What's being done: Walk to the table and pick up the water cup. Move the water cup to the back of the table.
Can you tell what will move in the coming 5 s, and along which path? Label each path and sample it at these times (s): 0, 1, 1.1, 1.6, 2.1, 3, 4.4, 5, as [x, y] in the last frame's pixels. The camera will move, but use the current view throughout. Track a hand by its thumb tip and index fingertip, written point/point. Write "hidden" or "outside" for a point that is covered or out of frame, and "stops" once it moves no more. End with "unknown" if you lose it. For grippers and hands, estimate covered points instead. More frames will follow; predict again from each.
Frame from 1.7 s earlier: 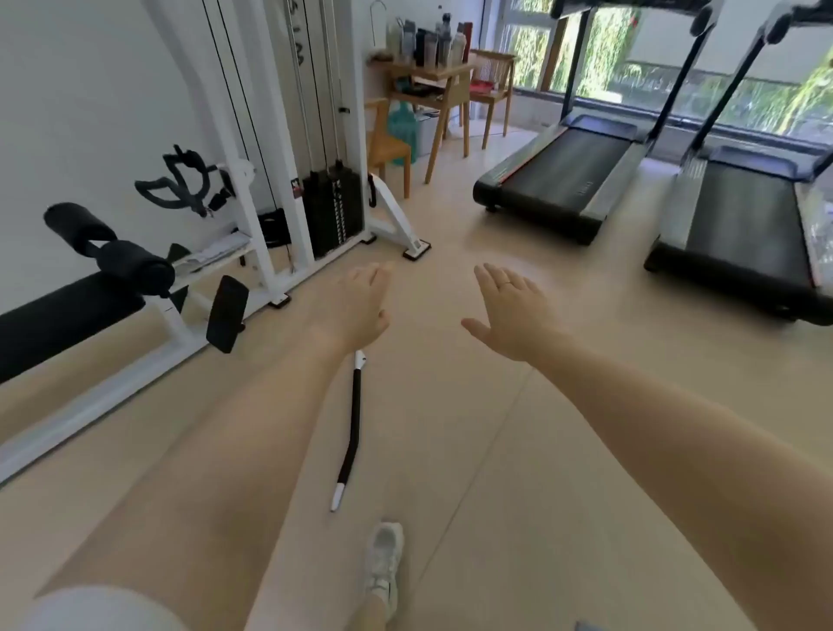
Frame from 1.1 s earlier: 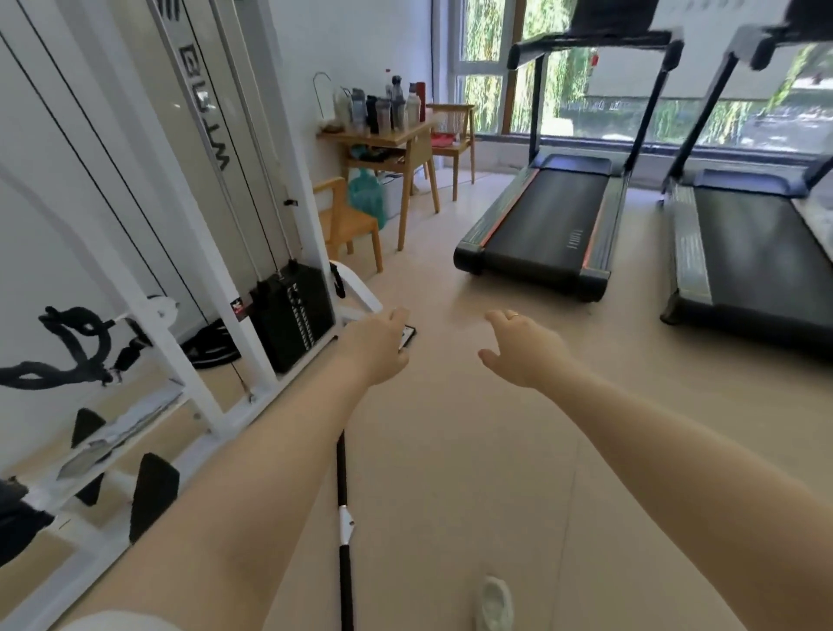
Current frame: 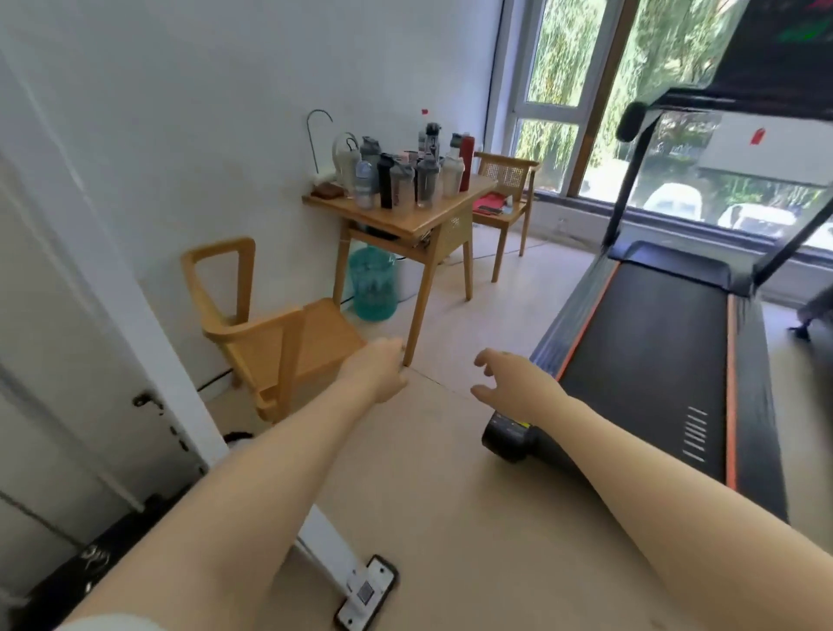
tall smoky bottle with black cap and strap: [432, 150] [432, 150] [432, 150] [432, 150] [432, 150] [431, 154] [410, 104] [382, 68]
clear shaker with gray lid: hidden [457, 149] [457, 149] [457, 149] [457, 149] [457, 149] [448, 146] [410, 94]
left hand: [402, 370]/[403, 350] [425, 138]/[423, 129] [426, 131]/[424, 123] [441, 157]/[428, 148] [445, 167]/[426, 149] [456, 137]/[442, 131] [423, 106]/[408, 96] [394, 83]/[379, 70]
right hand: [472, 384]/[475, 357] [451, 148]/[451, 150] [449, 140]/[449, 140] [449, 151]/[449, 143] [453, 167]/[441, 162] [431, 129]/[427, 121] [451, 143]/[447, 131] [417, 90]/[407, 65]

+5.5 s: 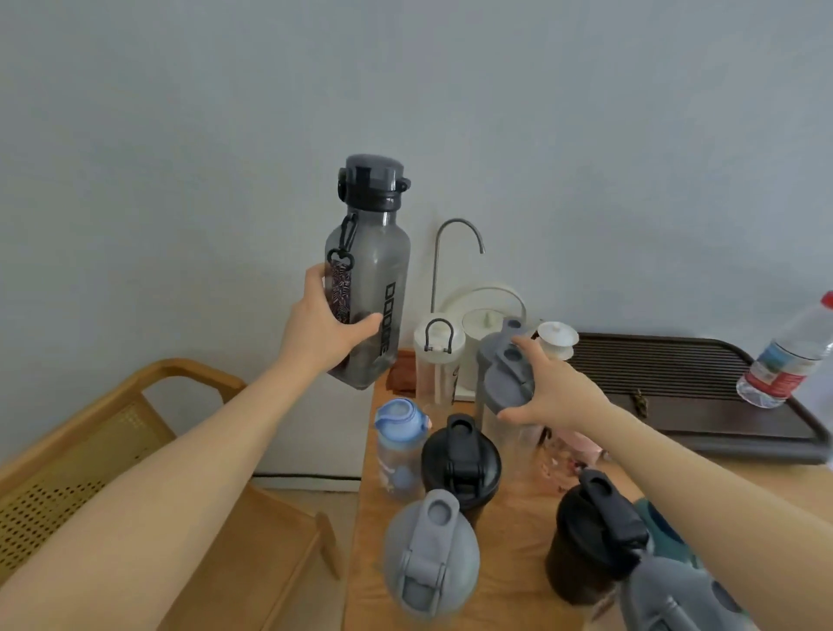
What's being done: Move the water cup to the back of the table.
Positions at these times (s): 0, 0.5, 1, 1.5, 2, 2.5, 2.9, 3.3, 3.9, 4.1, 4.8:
tall smoky bottle with black cap and strap: [366, 276] [373, 330] [388, 349] [385, 341] [388, 354] [392, 321] [392, 321] [392, 321] [391, 346] [388, 346] [384, 337]
clear shaker with gray lid: [510, 403] [511, 423] stops
tall smoky gray shaker: [496, 351] [496, 351] [496, 351] [496, 351] [484, 347] [498, 349] [512, 354] [492, 358] [490, 363] [490, 363] [479, 364]
left hand: [380, 313]/[334, 263] [381, 360]/[354, 321] [396, 384]/[369, 349] [406, 369]/[378, 300] [415, 346]/[412, 290] [461, 348]/[461, 288] [446, 360]/[455, 310] [432, 327]/[426, 272] [408, 328]/[392, 288] [405, 326]/[394, 287] [456, 369]/[463, 309]
right hand: [496, 415]/[508, 333] [476, 351]/[491, 330] [422, 354]/[428, 307] [435, 320]/[457, 283] [482, 359]/[512, 330] [477, 356]/[469, 306] [503, 373]/[501, 326] [480, 363]/[484, 317] [424, 359]/[420, 309] [421, 358]/[421, 309] [466, 350]/[489, 310]

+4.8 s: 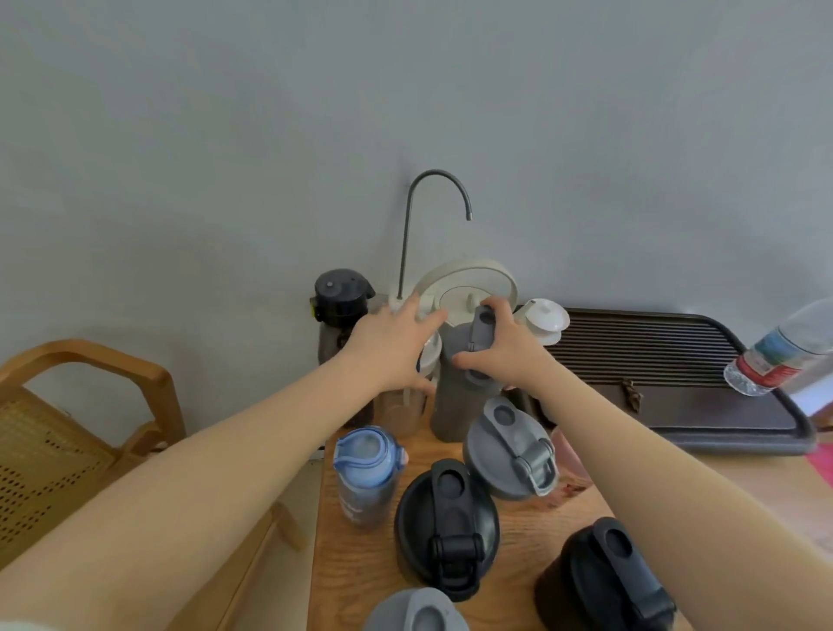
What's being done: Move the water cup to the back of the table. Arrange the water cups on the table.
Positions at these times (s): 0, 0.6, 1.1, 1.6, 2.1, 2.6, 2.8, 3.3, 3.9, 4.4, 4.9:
clear shaker with gray lid: [508, 455] [508, 455] [508, 455] [508, 455] [508, 455] [508, 455] [508, 455] [508, 455] [508, 455] [508, 455] [483, 471]
clear bottle with white lid and dark loop: [407, 384] [413, 381] [434, 381] [425, 374] stops
tall smoky gray shaker: [466, 373] [492, 367] [496, 362] [504, 359] stops
small clear bottle with light blue lid: [367, 474] [367, 474] [367, 474] [368, 476] [346, 516] [407, 459] [555, 577] outside outside stops
clear shaker with gray lid: [416, 613] [416, 613] [416, 613] [416, 613] [416, 613] [416, 613] [416, 613] outside [322, 548] [354, 453] [349, 439]
tall black shaker: [446, 527] [446, 527] [446, 527] [446, 527] [428, 524] [433, 537] [433, 537] [433, 537] [424, 556] [412, 503] [433, 471]
left hand: [438, 383]/[447, 303] [436, 384]/[437, 299] [460, 372]/[457, 306] [408, 468]/[410, 393] [338, 545]/[370, 462] [456, 586]/[423, 372] outside/[566, 464] outside/[445, 618] [341, 614]/[301, 490] [371, 489]/[356, 388] [332, 479]/[342, 387]
right hand: [451, 357]/[479, 300] [475, 362]/[498, 304] [478, 364]/[506, 301] [481, 586]/[414, 477] [441, 566]/[395, 463] [373, 517]/[442, 323] outside/[589, 484] outside/[522, 611] [404, 559]/[441, 440] [399, 535]/[414, 410] [433, 467]/[450, 381]

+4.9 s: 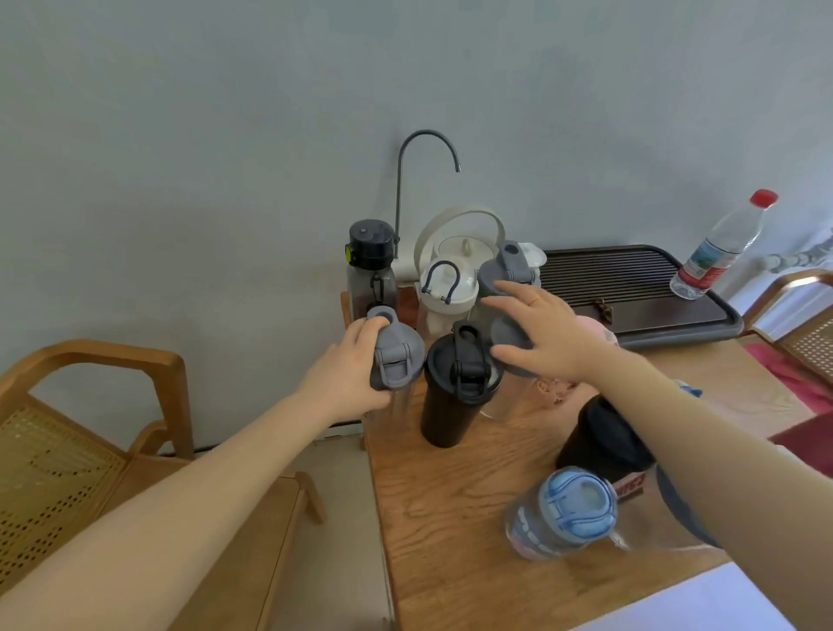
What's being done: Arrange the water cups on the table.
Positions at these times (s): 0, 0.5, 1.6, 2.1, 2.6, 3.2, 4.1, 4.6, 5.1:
tall smoky bottle with black cap and strap: [372, 271] [372, 271] [374, 288] [383, 293] [393, 294] [393, 286] stops
clear shaker with gray lid: [512, 364] [527, 366] [537, 366] stops
clear bottle with white lid and dark loop: [445, 299] [445, 299] [439, 300] [428, 298] [436, 296] [447, 292] stops
small clear bottle with light blue lid: [561, 514] [561, 514] [561, 514] [561, 514] [561, 514] [561, 514] [582, 540] [609, 591] [609, 591]
clear shaker with gray lid and red lettering: [664, 507] [664, 507] [664, 507] [664, 507] [664, 507] [664, 507] [664, 507] [733, 519] [768, 536]
short black shaker: [603, 442] [603, 442] [603, 442] [603, 442] [603, 442] [603, 442] [603, 442] [649, 503] hidden
left hand: [392, 390]/[386, 315] [421, 389]/[394, 322] [396, 273]/[335, 226] [406, 303]/[387, 281] [422, 310]/[386, 272] [622, 431]/[612, 399] [613, 524]/[562, 440] [729, 553]/[679, 435] outside/[718, 422]
right hand: [483, 352]/[477, 293] [528, 381]/[511, 320] [422, 304]/[427, 260] [435, 305]/[415, 258] [430, 313]/[419, 246] [638, 415]/[615, 373] [690, 516]/[637, 427] [821, 568]/[741, 477] outside

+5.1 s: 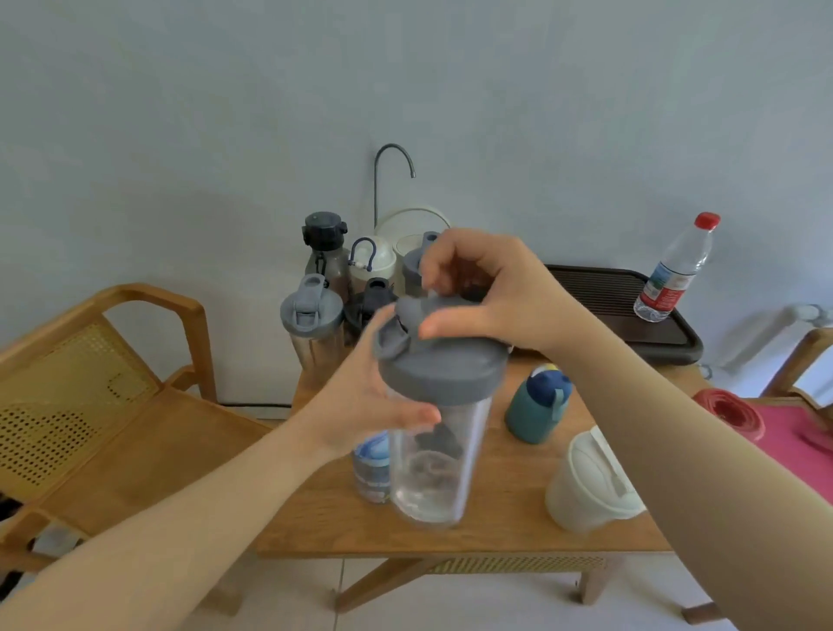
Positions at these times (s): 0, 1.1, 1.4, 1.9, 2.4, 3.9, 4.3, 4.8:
small clear bottle with light blue lid: [374, 468] [352, 453] [365, 457] [425, 480] [507, 473] [485, 414] [470, 423] [450, 416]
clear shaker with gray lid and red lettering: [439, 406] [317, 387] [323, 383] [309, 378] [316, 380] [314, 379] [305, 368] [305, 368]
short black shaker: hidden [422, 404] [422, 404] [422, 404] [448, 420] [373, 392] [389, 395] [379, 377]
left hand: [452, 420]/[434, 326] [324, 419]/[317, 331] [338, 396]/[356, 348] [360, 378]/[356, 337] [446, 435]/[486, 397] [326, 390]/[336, 314] [371, 419]/[397, 365] [453, 430]/[468, 359]
right hand: [412, 329]/[427, 293] [329, 464]/[336, 376] [350, 450]/[362, 398] [417, 473]/[419, 430] [502, 468]/[499, 431] [357, 410]/[366, 337] [464, 416]/[498, 382] [485, 422]/[506, 361]

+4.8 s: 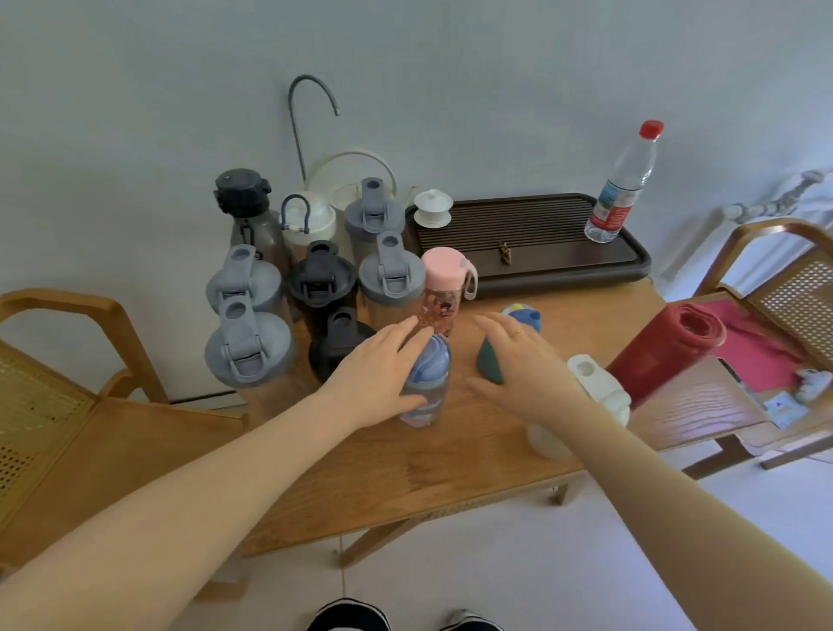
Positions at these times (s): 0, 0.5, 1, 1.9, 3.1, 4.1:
small clear bottle with light blue lid: [424, 380] [455, 376] [479, 341] [468, 357] [496, 373] [507, 355]
white translucent shaker: [586, 406] [558, 414] [504, 420] [426, 371] [436, 332] [436, 332]
red thermos: [664, 353] [664, 353] [664, 353] [664, 353] [642, 362] [499, 265]
left hand: [429, 393]/[433, 315] [470, 373]/[453, 316] [453, 367]/[454, 302] [429, 395]/[441, 319] [505, 374]/[513, 309] [500, 359]/[493, 302]
right hand: [461, 378]/[473, 310] [546, 436]/[542, 351] [493, 445]/[483, 349] [458, 364]/[458, 315] [635, 350]/[687, 306] [487, 255]/[487, 211]

